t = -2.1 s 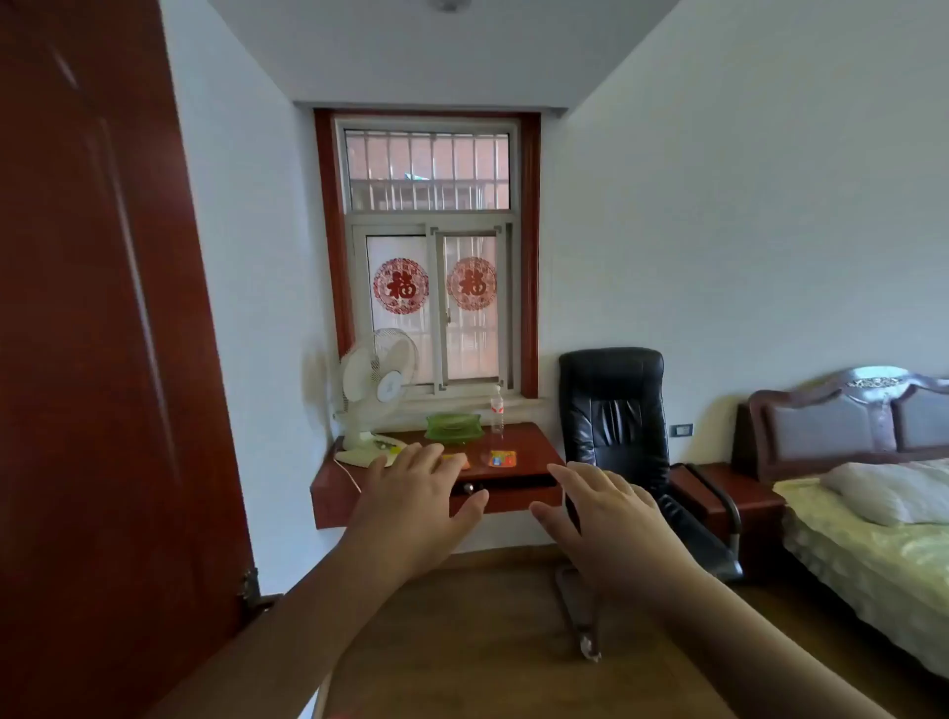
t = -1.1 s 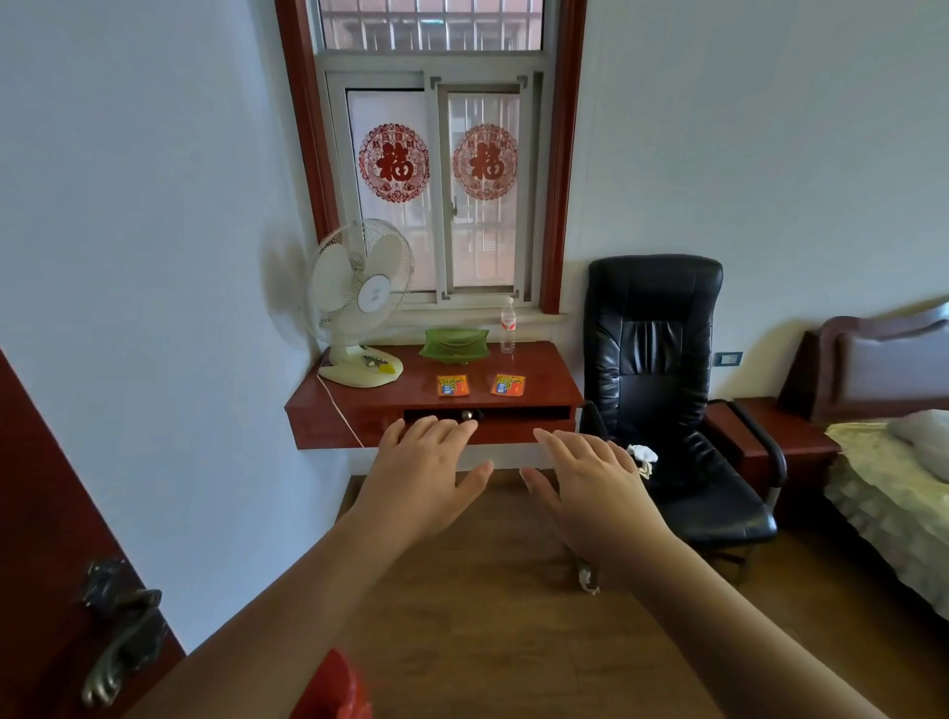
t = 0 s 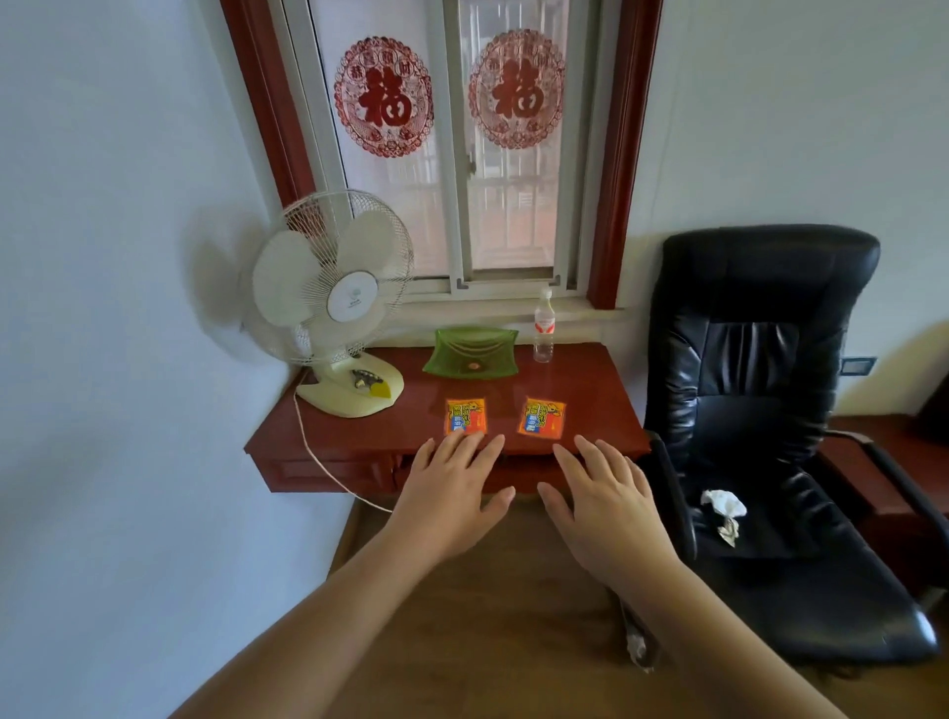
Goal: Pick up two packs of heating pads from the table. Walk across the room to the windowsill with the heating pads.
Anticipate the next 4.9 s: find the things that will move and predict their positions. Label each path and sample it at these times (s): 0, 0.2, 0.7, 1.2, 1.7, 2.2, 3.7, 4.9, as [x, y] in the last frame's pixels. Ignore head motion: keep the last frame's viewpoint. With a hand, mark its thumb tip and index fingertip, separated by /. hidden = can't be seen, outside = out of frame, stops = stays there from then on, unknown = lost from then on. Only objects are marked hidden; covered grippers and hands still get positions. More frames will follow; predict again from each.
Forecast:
orange heating pad pack: [466, 417] [466, 417] [466, 417] [466, 417] [466, 417] [468, 418] [483, 392] [707, 564]
orange heating pad pack: [543, 418] [543, 418] [543, 418] [543, 418] [543, 418] [543, 418] [526, 394] [782, 645]
left hand: [511, 483]/[498, 429] [511, 455]/[498, 413] [477, 405]/[476, 378] [495, 398]/[495, 378] [483, 407]/[480, 392] [472, 410]/[446, 406] [482, 386]/[485, 378] [712, 538]/[727, 540]
right hand: [540, 481]/[557, 438] [532, 452]/[545, 419] [503, 403]/[517, 385] [516, 407]/[528, 389] [533, 409]/[541, 399] [542, 413]/[576, 415] [532, 387]/[533, 392] [808, 644]/[805, 647]

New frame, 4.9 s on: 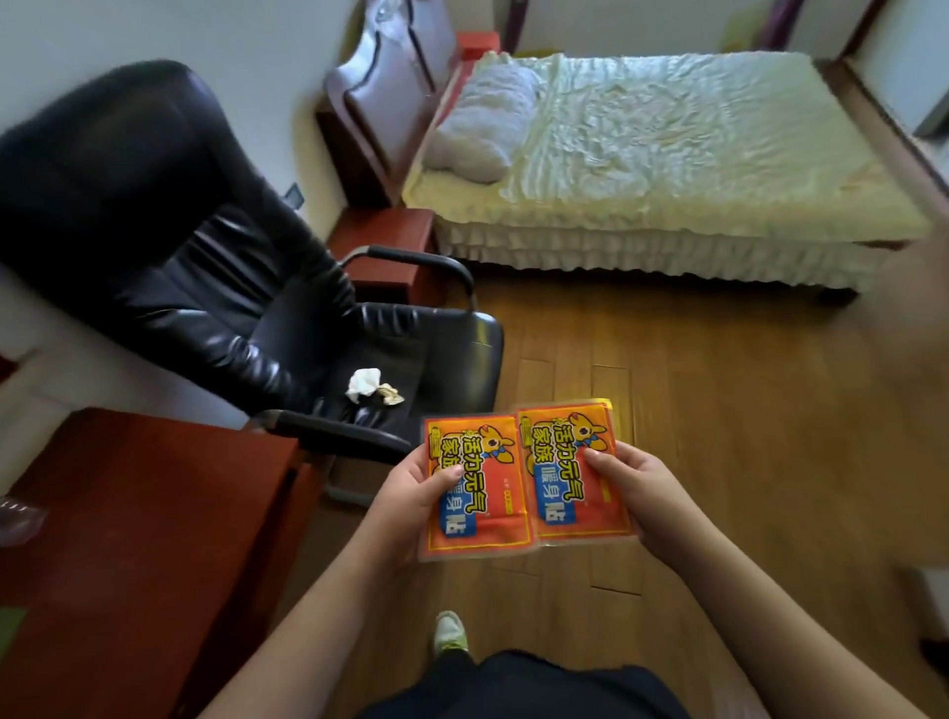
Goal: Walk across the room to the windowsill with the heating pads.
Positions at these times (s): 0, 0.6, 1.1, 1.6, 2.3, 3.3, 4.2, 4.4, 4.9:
orange heating pad pack: [477, 486] [574, 351] [689, 314] [829, 270] [927, 201] outside outside outside outside
orange heating pad pack: [575, 471] [669, 381] [776, 368] [914, 320] outside outside outside outside outside
left hand: [463, 472]/[464, 454] [576, 326]/[575, 317] [697, 287]/[694, 283] [843, 244]/[839, 242] [941, 174]/[941, 175] outside outside outside outside
right hand: [580, 450]/[572, 449] [684, 355]/[675, 361] [801, 346]/[791, 342] [948, 296]/[936, 293] outside outside outside outside outside

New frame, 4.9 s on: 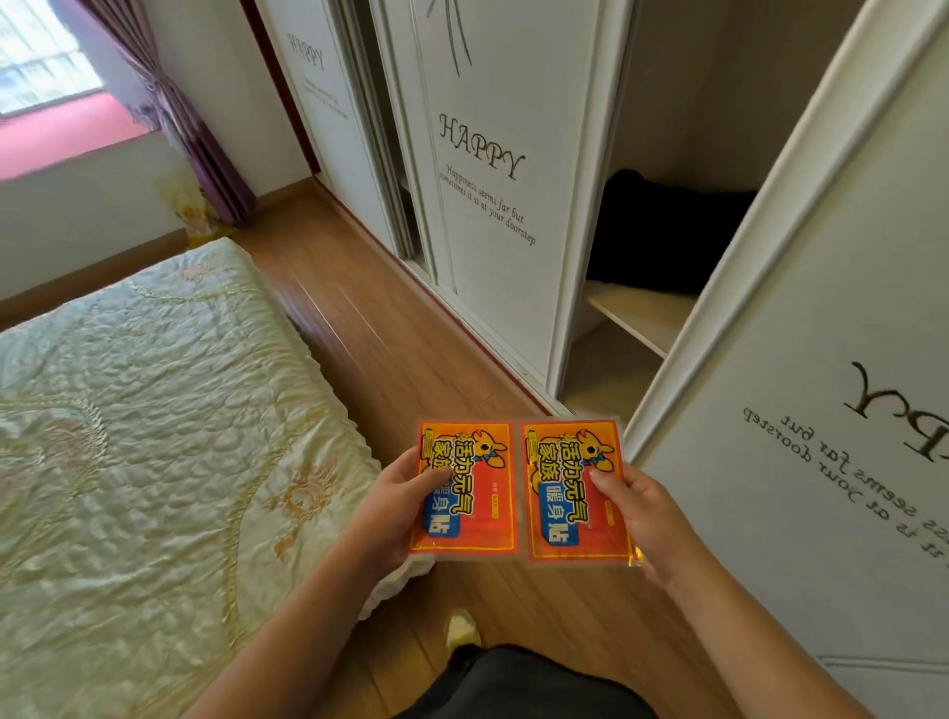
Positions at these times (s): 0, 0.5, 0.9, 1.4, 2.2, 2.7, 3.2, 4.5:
orange heating pad pack: [466, 488] [404, 376] [383, 324] [386, 251] [285, 201] [275, 164] [261, 139] [209, 98]
orange heating pad pack: [575, 489] [492, 365] [462, 312] [450, 233] [338, 182] [324, 151] [310, 127] [251, 88]
left hand: [452, 471]/[454, 454] [392, 365]/[394, 353] [371, 314]/[375, 307] [376, 244]/[376, 239] [274, 195]/[274, 195] [265, 158]/[264, 158] [252, 135]/[250, 134] [202, 92]/[200, 96]
right hand: [590, 470]/[576, 464] [500, 347]/[494, 347] [469, 297]/[464, 299] [455, 216]/[447, 221] [337, 168]/[334, 175] [324, 139]/[323, 146] [310, 117]/[308, 122] [250, 79]/[250, 85]

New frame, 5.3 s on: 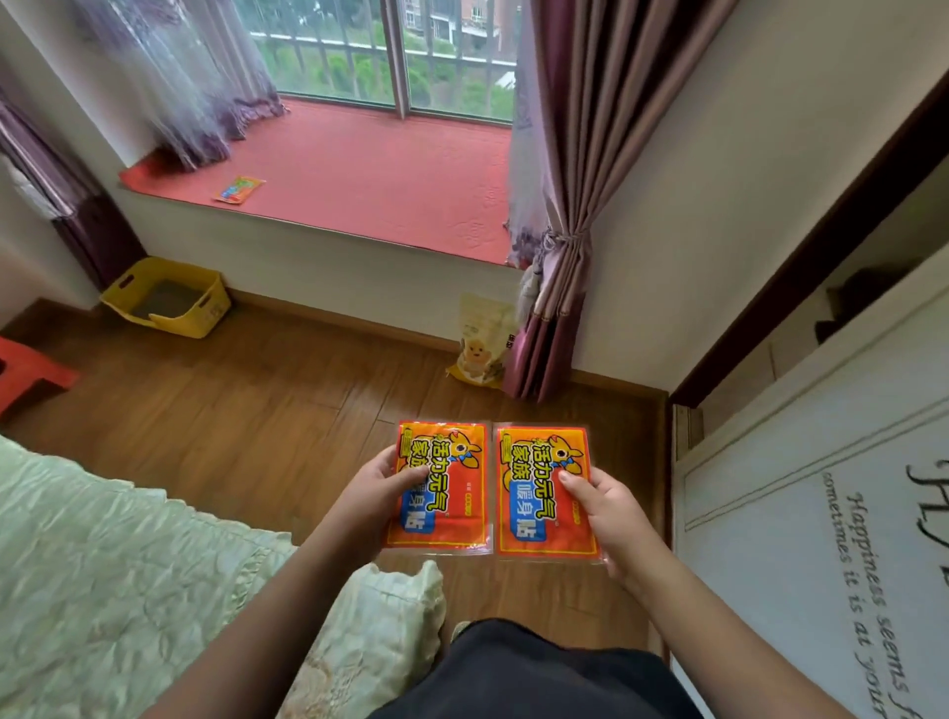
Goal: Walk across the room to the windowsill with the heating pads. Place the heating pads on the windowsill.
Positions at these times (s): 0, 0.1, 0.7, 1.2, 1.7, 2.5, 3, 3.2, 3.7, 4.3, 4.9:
orange heating pad pack: [440, 486] [432, 457] [418, 323] [381, 278] [263, 236] [190, 154] [129, 154] [96, 151] [101, 131] [140, 113] [178, 128]
orange heating pad pack: [546, 491] [532, 463] [497, 307] [447, 236] [329, 198] [241, 133] [177, 127] [148, 127] [154, 115] [182, 109] [196, 128]
left hand: [435, 471]/[432, 457] [424, 441]/[422, 431] [409, 310]/[405, 309] [368, 271]/[365, 266] [249, 232]/[250, 226] [180, 149]/[179, 147] [116, 148]/[117, 149] [82, 145]/[83, 144] [90, 124]/[94, 123] [135, 105]/[140, 108] [183, 119]/[193, 126]
right hand: [559, 471]/[552, 469] [544, 443]/[539, 442] [502, 293]/[493, 296] [449, 225]/[443, 227] [329, 187]/[323, 191] [237, 121]/[236, 129] [174, 115]/[172, 122] [144, 115]/[143, 121] [155, 105]/[153, 108] [185, 102]/[183, 105] [205, 124]/[204, 123]

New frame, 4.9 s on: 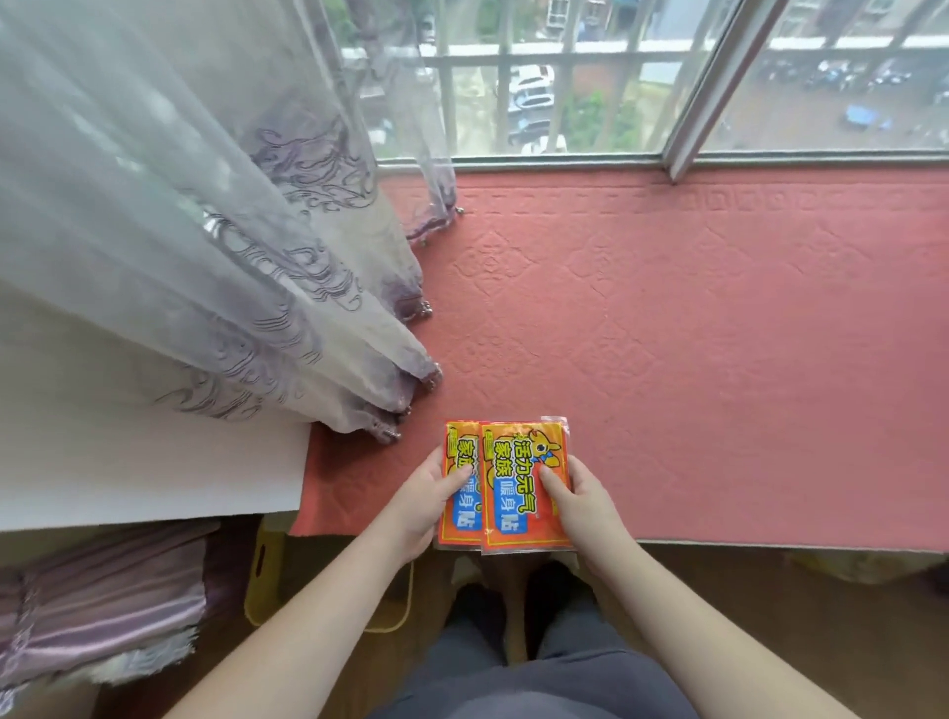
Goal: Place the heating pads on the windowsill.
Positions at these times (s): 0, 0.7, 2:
left hand: [472, 461]/[476, 448] [497, 459]/[510, 467] [502, 457]/[491, 446]
right hand: [538, 463]/[533, 461] [550, 472]/[549, 467] [542, 461]/[557, 451]

